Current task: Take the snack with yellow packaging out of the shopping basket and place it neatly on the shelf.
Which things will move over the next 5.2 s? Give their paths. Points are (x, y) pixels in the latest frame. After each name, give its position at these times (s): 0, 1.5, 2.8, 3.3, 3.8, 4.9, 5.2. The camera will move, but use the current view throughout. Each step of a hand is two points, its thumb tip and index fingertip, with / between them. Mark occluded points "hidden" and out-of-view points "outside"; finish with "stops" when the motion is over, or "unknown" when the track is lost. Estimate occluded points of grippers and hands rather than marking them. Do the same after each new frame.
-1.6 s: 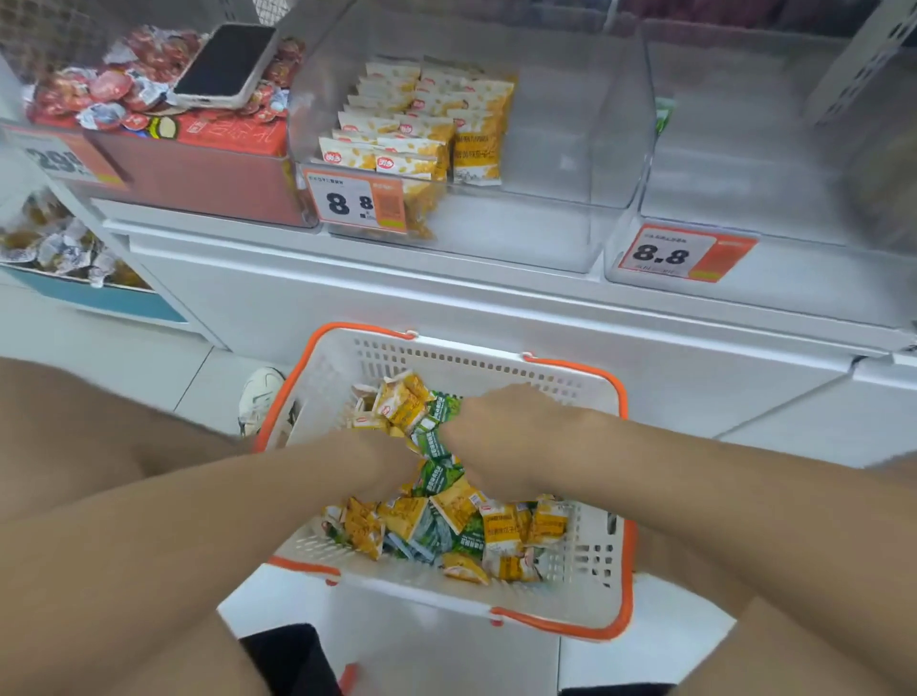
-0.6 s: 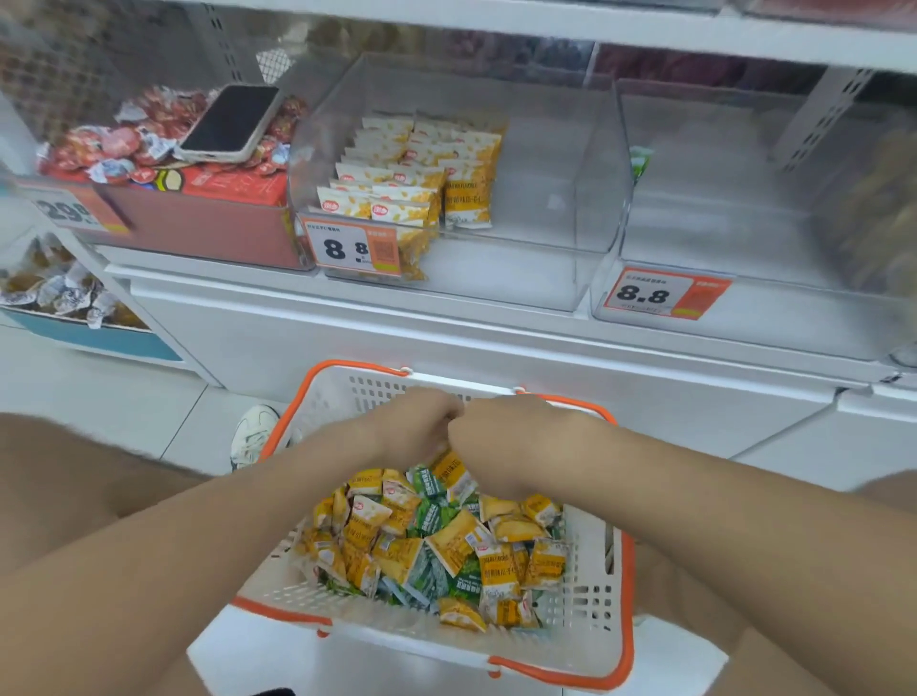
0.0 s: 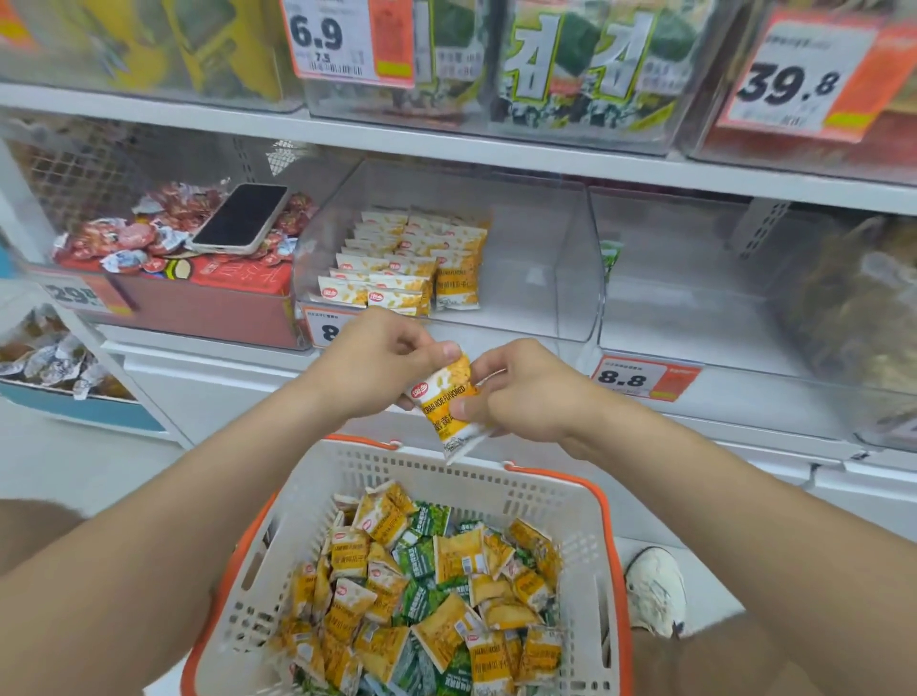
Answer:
yellow snack packet: (447, 406) (450, 286) (455, 283) (455, 283) (455, 283) hidden hidden
yellow snack packet: outside outside outside (474, 606) (497, 489) (475, 270) (456, 289)
left hand: (458, 346)/(437, 376) (425, 304)/(409, 284) unknown
right hand: (450, 410)/(461, 400) (463, 277)/(471, 252) unknown

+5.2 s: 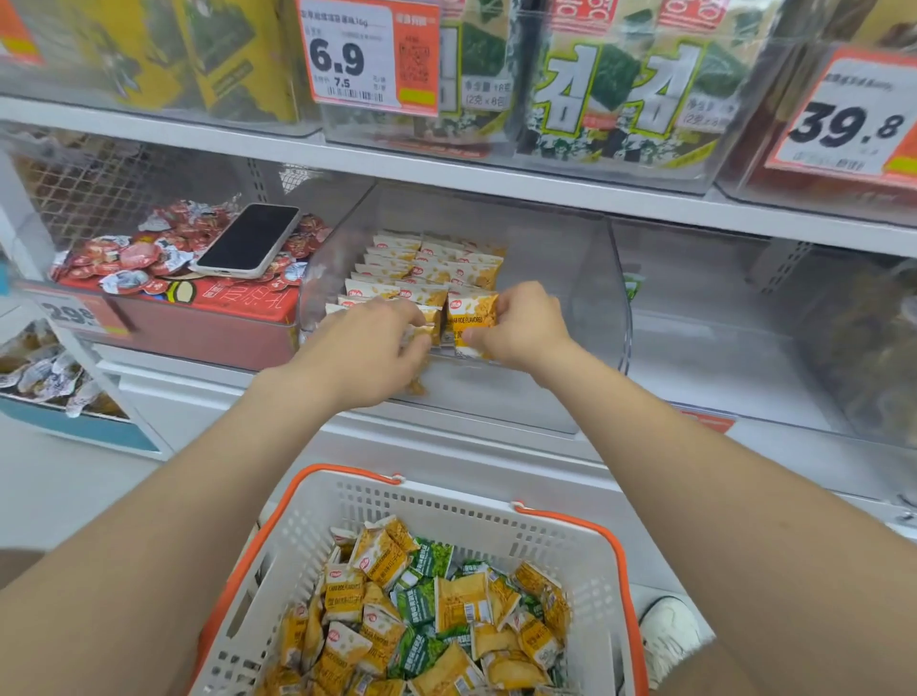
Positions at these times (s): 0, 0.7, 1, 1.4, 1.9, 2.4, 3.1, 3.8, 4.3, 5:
yellow snack packet: (378, 554) (378, 554) (378, 554) (378, 554) (392, 558) (415, 528) (447, 346) (464, 333) (453, 327) (457, 335)
left hand: (427, 333)/(420, 326) (422, 335)/(427, 330) (419, 343)/(401, 330) (415, 500)/(408, 495) (366, 553)/(370, 552) (399, 499)/(406, 493) (439, 300)/(444, 312) (399, 331)/(412, 341) (412, 325)/(421, 337) (421, 363)/(414, 356)
right hand: (463, 335)/(499, 336) (461, 337)/(484, 319) (480, 327)/(479, 340) (451, 514)/(453, 518) (476, 556)/(470, 567) (469, 492)/(476, 495) (444, 337)/(472, 323) (469, 332)/(482, 318) (470, 324)/(476, 312) (461, 346)/(456, 341)

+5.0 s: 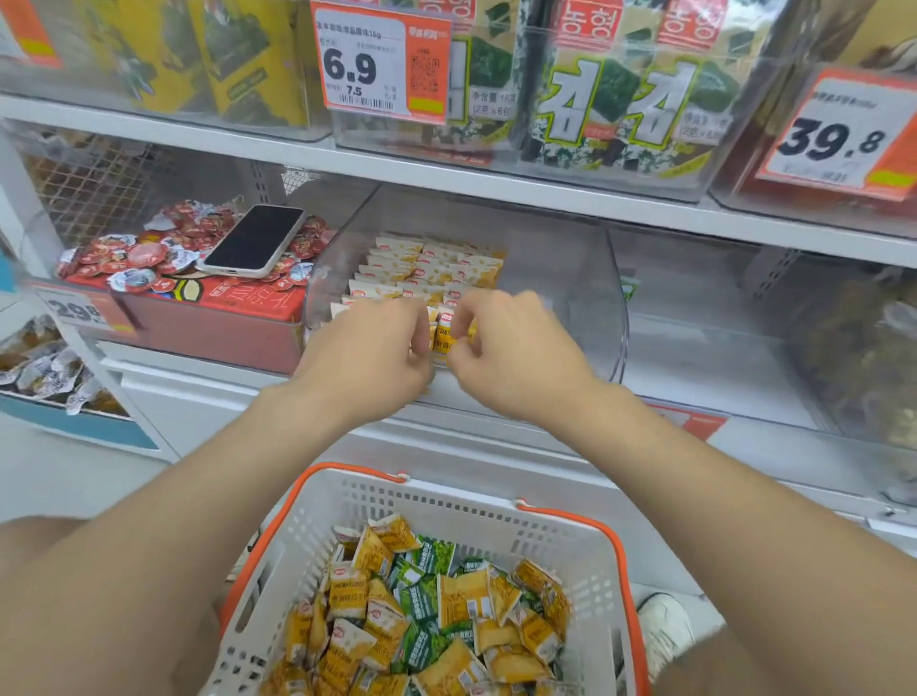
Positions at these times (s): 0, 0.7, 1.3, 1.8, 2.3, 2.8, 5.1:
yellow snack packet: (348, 591) hidden hidden (457, 463) (482, 314) (510, 300) (459, 327)

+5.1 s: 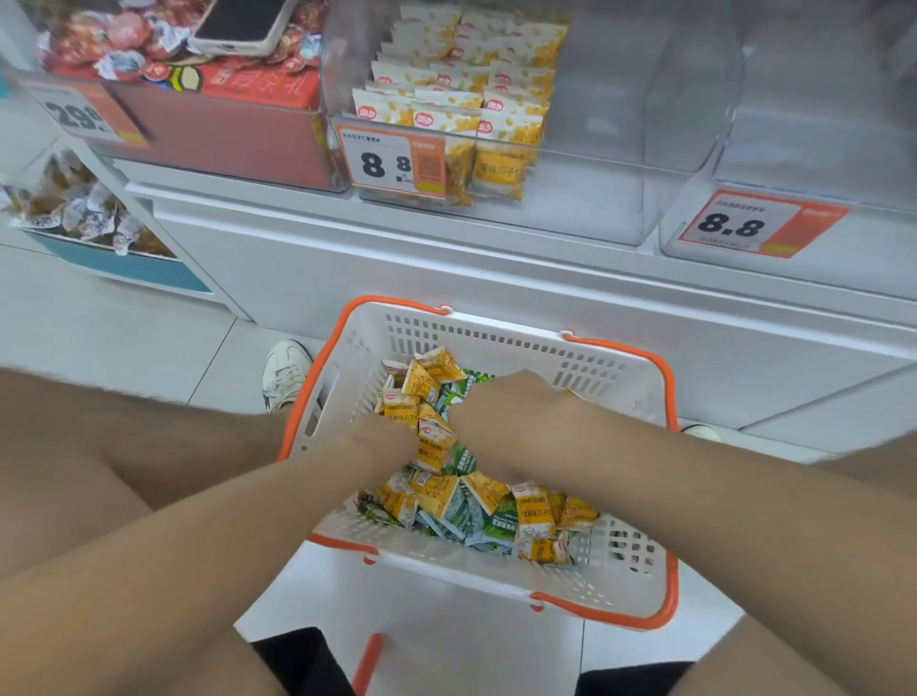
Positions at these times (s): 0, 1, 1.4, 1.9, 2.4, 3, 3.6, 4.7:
yellow snack packet: (398, 409) (536, 143) (539, 59) (498, 155) (503, 166) stops
yellow snack packet: hidden (400, 407) (400, 407) (400, 407) (400, 407) (400, 407) (409, 412) (538, 219)
left hand: (374, 457)/(384, 462) (493, 181)/(480, 186) (438, 172)/(452, 119) (433, 174)/(456, 128) (434, 181)/(455, 125) (421, 349)/(419, 361) (386, 403)/(403, 380) (526, 166)/(513, 165)
right hand: (498, 434)/(489, 437) (534, 168)/(552, 99) (547, 54)/(551, 57) (536, 127)/(514, 127) (547, 128)/(549, 152) (496, 347)/(494, 349) (492, 394)/(493, 403) (530, 220)/(533, 196)

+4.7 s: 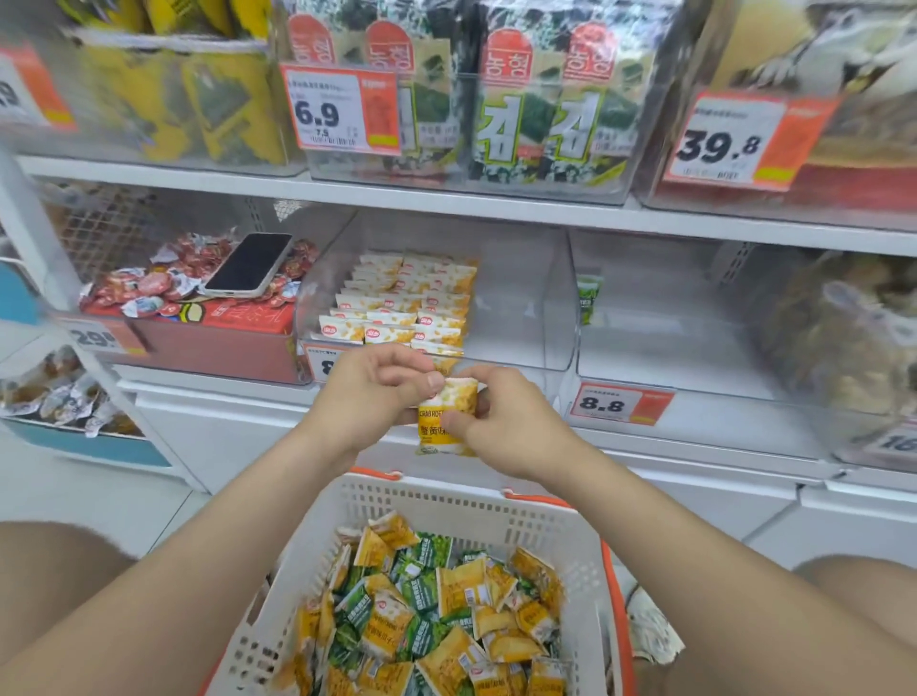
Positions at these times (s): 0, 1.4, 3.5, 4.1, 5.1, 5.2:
yellow snack packet: (447, 416) (487, 277) (493, 284) (493, 284) hidden hidden
yellow snack packet: (393, 531) (393, 531) (431, 526) (457, 434) (490, 280) (489, 280)
left hand: (438, 377)/(431, 374) (431, 327)/(428, 338) (401, 507)/(411, 503) (465, 386)/(452, 406) (443, 338)/(433, 300) (444, 342)/(434, 299)
right hand: (444, 414)/(446, 396) (511, 276)/(521, 240) (463, 507)/(458, 502) (465, 429)/(443, 361) (498, 287)/(520, 257) (500, 287)/(522, 261)

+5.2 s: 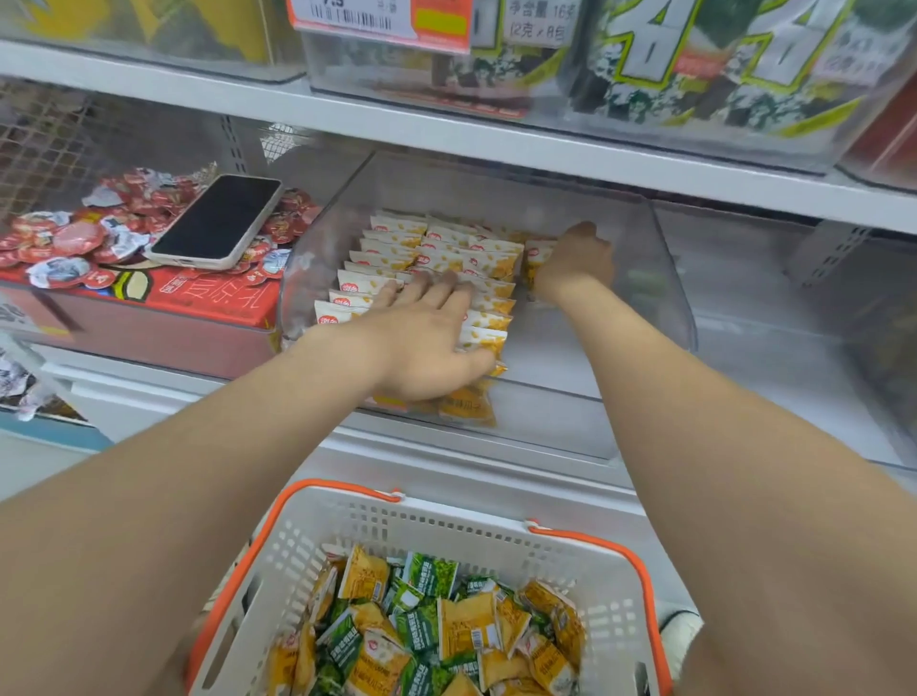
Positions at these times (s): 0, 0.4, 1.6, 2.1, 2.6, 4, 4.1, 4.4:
yellow snack packet: (364, 573) (364, 573) (364, 573) (364, 573) hidden (525, 295) (525, 295) (544, 266)
left hand: (490, 352)/(471, 285) (490, 351)/(472, 284) (438, 533)/(416, 538) unknown
right hand: (553, 274)/(583, 240) (547, 271)/(574, 226) (502, 566)/(512, 575) unknown

